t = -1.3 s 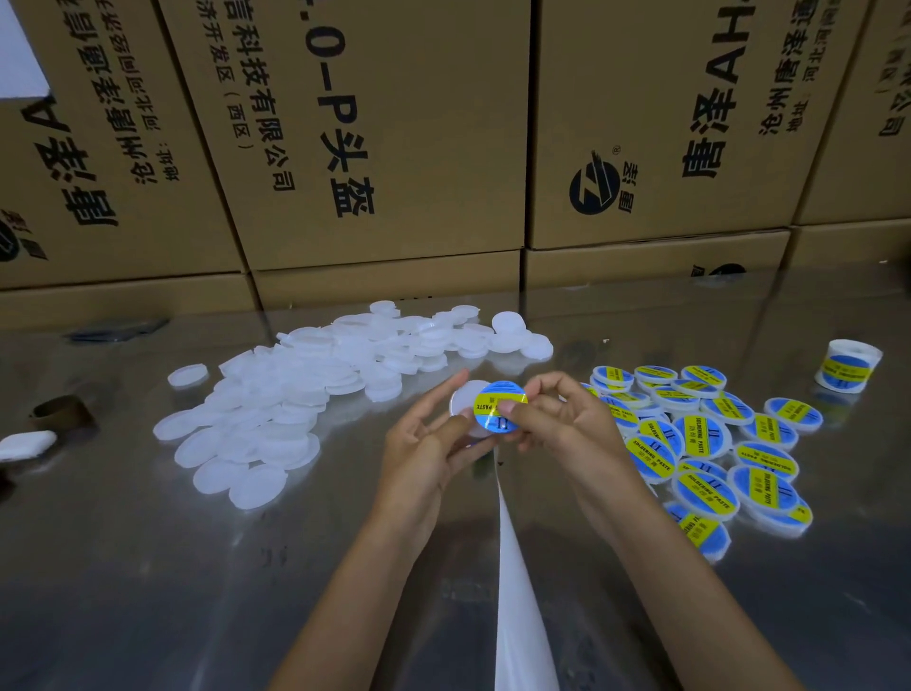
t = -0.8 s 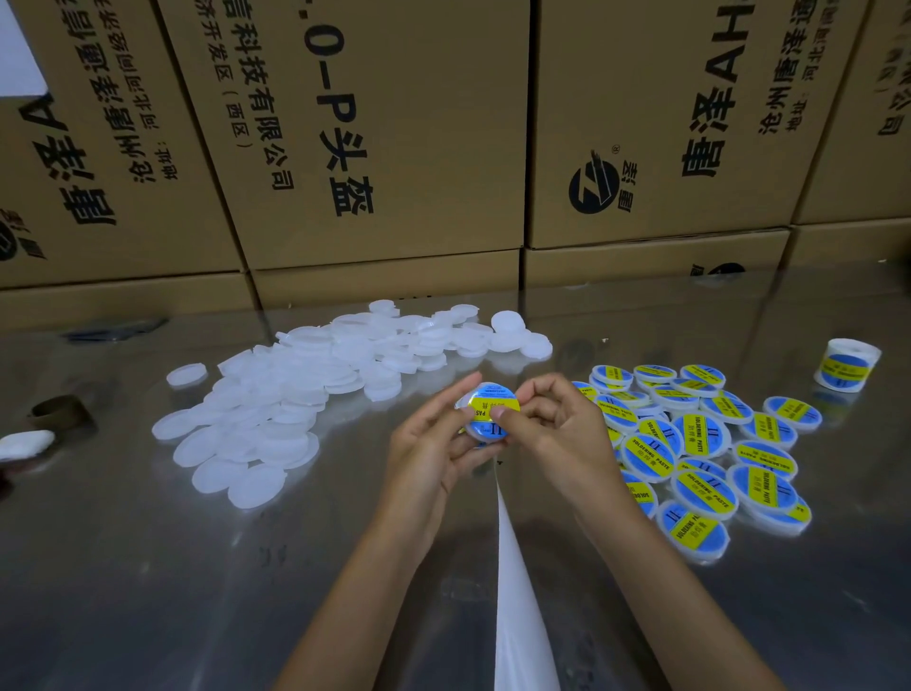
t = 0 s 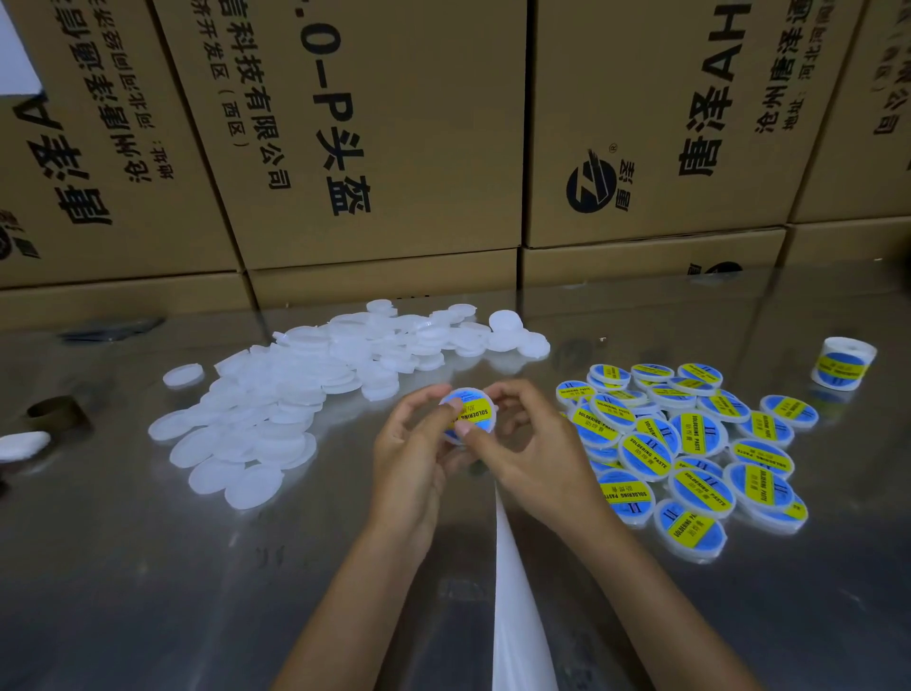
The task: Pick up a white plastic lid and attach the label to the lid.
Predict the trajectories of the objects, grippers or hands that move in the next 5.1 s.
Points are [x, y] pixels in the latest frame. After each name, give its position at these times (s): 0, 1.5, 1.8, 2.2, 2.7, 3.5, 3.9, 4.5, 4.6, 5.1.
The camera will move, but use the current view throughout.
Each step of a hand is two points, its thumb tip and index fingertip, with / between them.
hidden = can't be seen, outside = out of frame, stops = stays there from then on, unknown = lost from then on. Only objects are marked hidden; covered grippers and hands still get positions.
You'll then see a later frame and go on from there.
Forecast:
white plastic lid: [467, 415] [486, 417] [490, 417] [468, 423] [486, 408] [618, 407] stops
round blue and yellow label: [471, 413] [486, 418] [490, 417] [468, 423] [486, 408] hidden hidden hidden hidden hidden
white plastic lid: hidden hidden hidden hidden hidden hidden hidden [373, 377] [384, 387] [435, 413]
left hand: [459, 406]/[456, 388] [468, 405]/[470, 394] [501, 433]/[489, 384] [455, 395]/[473, 395] [495, 422]/[474, 372] [396, 432]/[408, 411] [367, 380]/[362, 350] [366, 390]/[365, 390] [374, 396]/[378, 401] [429, 426]/[441, 415]
right hand: [460, 425]/[481, 402] [485, 416]/[481, 388] [509, 397]/[490, 384] [481, 408]/[476, 417] [505, 396]/[518, 456] [573, 409]/[550, 407] [530, 429]/[514, 418] [526, 433]/[514, 420] [529, 433]/[515, 420] [507, 439]/[502, 391]

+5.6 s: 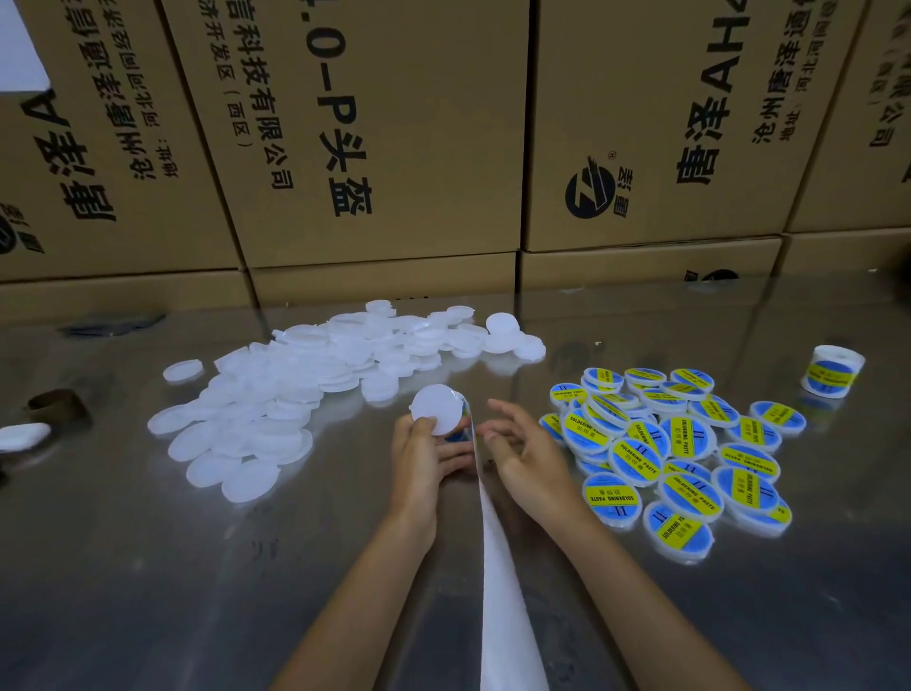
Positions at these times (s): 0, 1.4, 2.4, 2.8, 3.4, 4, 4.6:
white plastic lid: [436, 409] [471, 408] [466, 387] [486, 400] [482, 395] [493, 399] [473, 412]
round blue and yellow label: hidden [477, 456] [487, 402] [497, 400] [496, 400] [500, 404] [474, 411]
label roll with trailing backing strip: [458, 420] [465, 460] [445, 415] stops
left hand: [432, 425]/[442, 416] [457, 421]/[468, 415] [461, 409]/[467, 394] [476, 411]/[483, 398] [467, 405]/[481, 400] [478, 413]/[490, 404] [458, 415]/[468, 418]
right hand: [490, 437]/[487, 402] [474, 447]/[494, 450] [487, 401]/[505, 402] [495, 400]/[515, 403] [495, 402]/[515, 404] [496, 405]/[516, 408] [477, 413]/[500, 417]

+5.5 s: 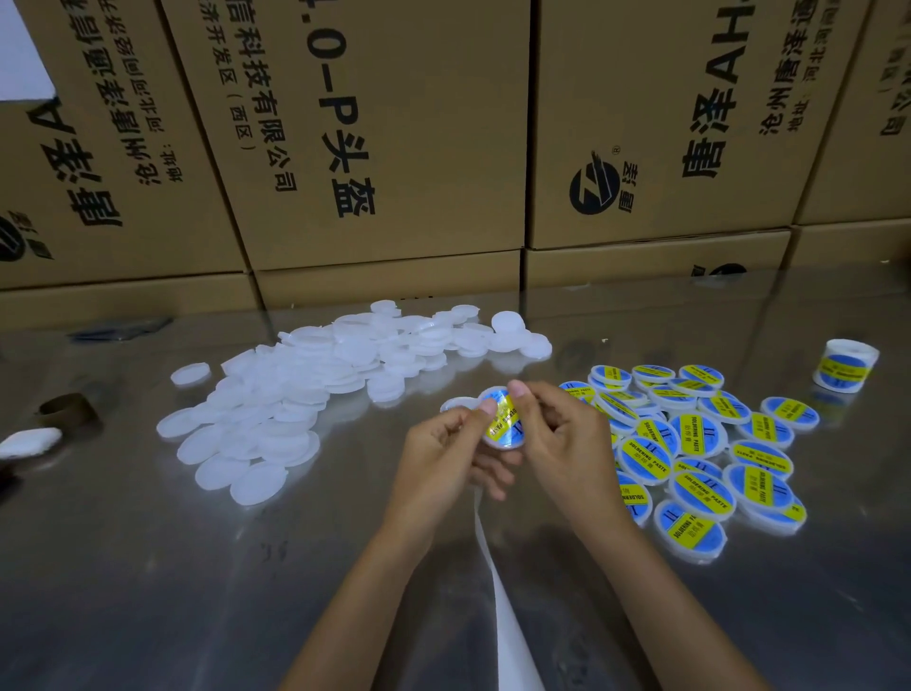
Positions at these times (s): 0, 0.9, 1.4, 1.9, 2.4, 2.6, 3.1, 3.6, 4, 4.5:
white plastic lid: [501, 417] [488, 417] [481, 422] [495, 425] [476, 427] [475, 428] [489, 431] [483, 422] [480, 429] [488, 418]
round blue and yellow label: [501, 417] [486, 417] [480, 423] [494, 425] [475, 427] [474, 428] [488, 431] [483, 422] [479, 430] [487, 418]
left hand: [491, 405]/[505, 431] [467, 403]/[448, 419] [483, 421]/[461, 405] [480, 414]/[473, 405] [473, 416]/[466, 408] [460, 406]/[462, 410] [489, 430]/[477, 407] [462, 428]/[475, 403] [478, 427]/[473, 406] [467, 428]/[480, 390]
right hand: [517, 384]/[502, 404] [493, 404]/[479, 391] [501, 394]/[474, 389] [503, 395]/[489, 405] [470, 420]/[463, 401] [457, 447]/[456, 404] [506, 393]/[473, 406] [477, 426]/[469, 393] [491, 409]/[467, 399] [494, 405]/[480, 385]

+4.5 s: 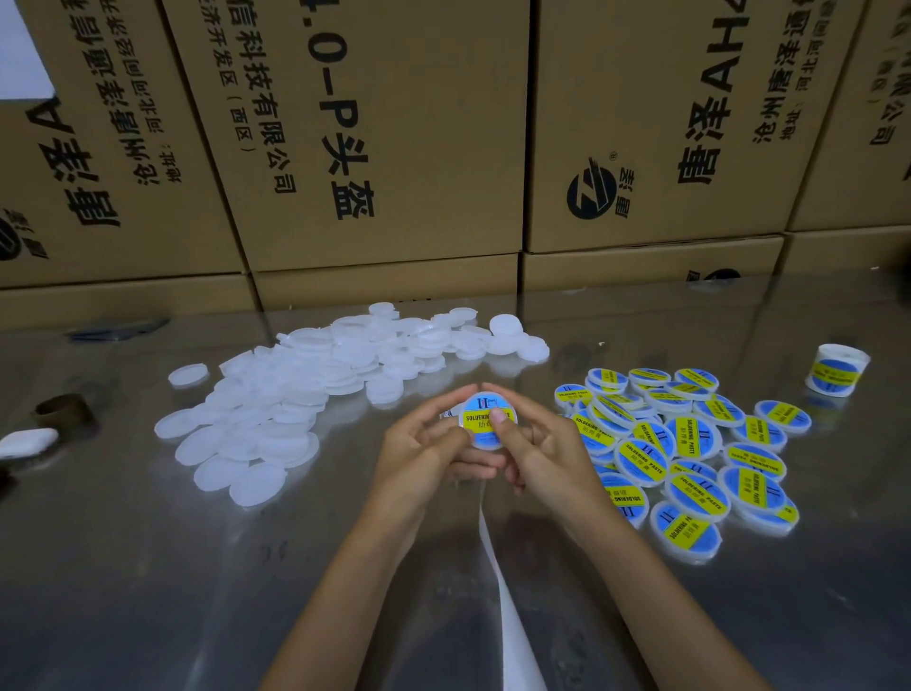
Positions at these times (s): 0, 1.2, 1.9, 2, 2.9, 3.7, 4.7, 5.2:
white plastic lid: [487, 420] hidden [650, 405] stops
white plastic lid: hidden [385, 385] [389, 387] [394, 389] [493, 404] [441, 436] [445, 447] [443, 447]
label roll with trailing backing strip: [450, 417] [450, 417] [450, 417] [450, 417] [450, 417] [466, 426] [447, 421] [452, 422]
left hand: [467, 430]/[480, 392] [391, 439]/[404, 420] [389, 399]/[387, 388] [389, 400]/[392, 391] [488, 422]/[480, 376] [449, 443]/[452, 410] [465, 446]/[461, 432] [463, 445]/[459, 432]
right hand: [494, 407]/[480, 387] [560, 401]/[551, 403] [501, 436]/[495, 441] [501, 434]/[495, 441] [502, 406]/[490, 426] [494, 443]/[491, 402] [459, 474]/[475, 451] [460, 473]/[486, 463]

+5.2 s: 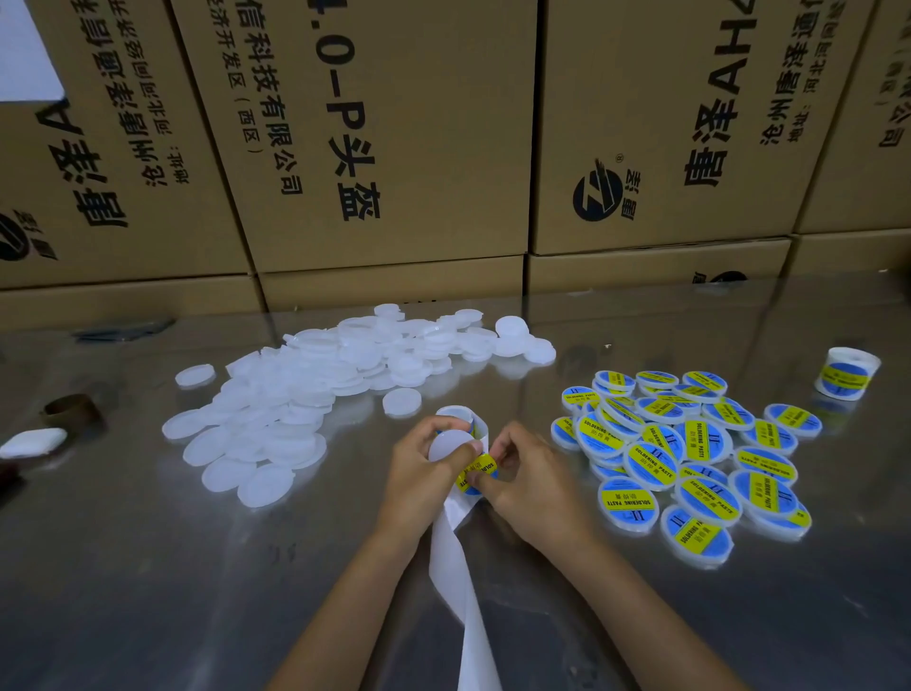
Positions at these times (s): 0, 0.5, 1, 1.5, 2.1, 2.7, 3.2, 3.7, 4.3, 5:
white plastic lid: [451, 449] [447, 448] [435, 447] [421, 438] [468, 420] [485, 425] [477, 411] [508, 429] [485, 439] [475, 421]
round blue and yellow label: [477, 472] [471, 479] [454, 485] [502, 446] [486, 422] [490, 425] [478, 411] [508, 429] [485, 439] [475, 421]
left hand: [472, 447]/[468, 434] [467, 443]/[461, 434] [455, 441]/[449, 432] [436, 424]/[430, 414] [443, 406]/[469, 383] [463, 419]/[489, 387] [465, 410]/[478, 376] [500, 443]/[500, 397] [471, 400]/[480, 416] [478, 426]/[458, 401]
right hand: [468, 475]/[495, 465] [468, 477]/[490, 466] [469, 483]/[473, 479] [509, 443]/[515, 442] [484, 424]/[501, 418] [479, 425]/[506, 418] [477, 413]/[520, 399] [527, 392]/[528, 443] [477, 425]/[515, 456] [486, 419]/[507, 451]

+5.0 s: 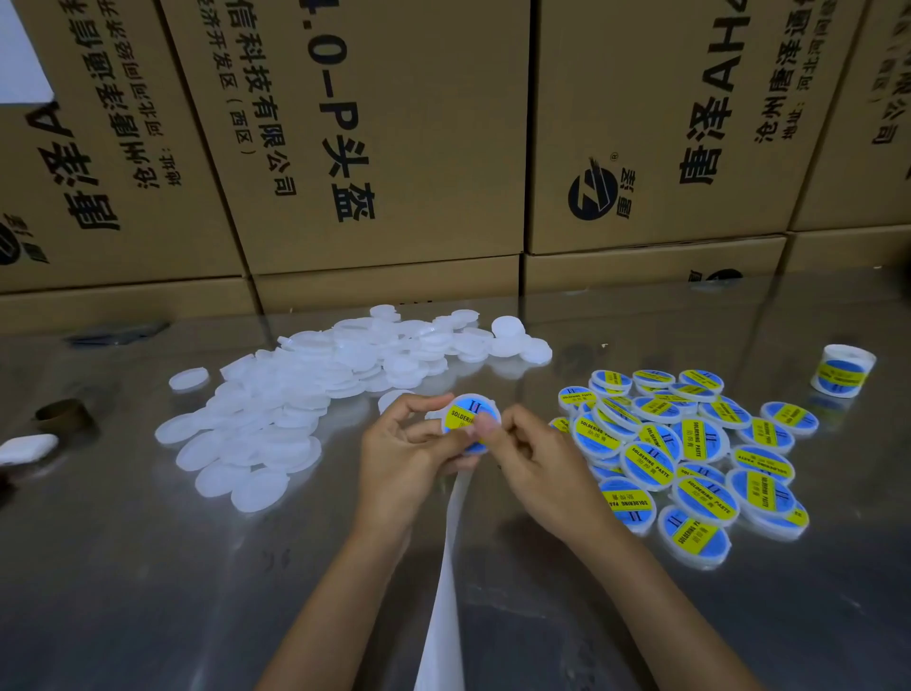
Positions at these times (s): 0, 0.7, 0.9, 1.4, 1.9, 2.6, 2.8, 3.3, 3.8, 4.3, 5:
white plastic lid: [470, 423] [467, 414] [467, 421] [479, 433] [467, 457] [462, 445] [464, 431] [603, 401] [641, 440] [685, 483] [685, 483]
round blue and yellow label: [470, 423] [467, 414] [468, 421] [479, 433] [470, 455] [466, 442] [464, 431] [603, 401] hidden hidden hidden
white plastic lid: [396, 402] [396, 402] [396, 402] [396, 402] [396, 402] [396, 402] [396, 402] [396, 402] [396, 402] [401, 399] [399, 434]
left hand: [473, 427]/[453, 403] [447, 395]/[444, 391] [451, 402]/[460, 383] [488, 442]/[481, 394] [465, 414]/[483, 426] [460, 408]/[435, 425] [450, 398]/[439, 416] [412, 426]/[417, 407] [377, 453]/[383, 420] [406, 395]/[373, 402] [406, 434]/[408, 409]
right hand: [480, 420]/[503, 452] [471, 435]/[486, 475] [465, 437]/[493, 444] [505, 414]/[507, 452] [450, 459]/[481, 479] [442, 451]/[457, 466] [456, 431]/[500, 481] [592, 407]/[559, 415] [551, 417]/[535, 418] [527, 439]/[510, 438] [501, 435]/[491, 427]

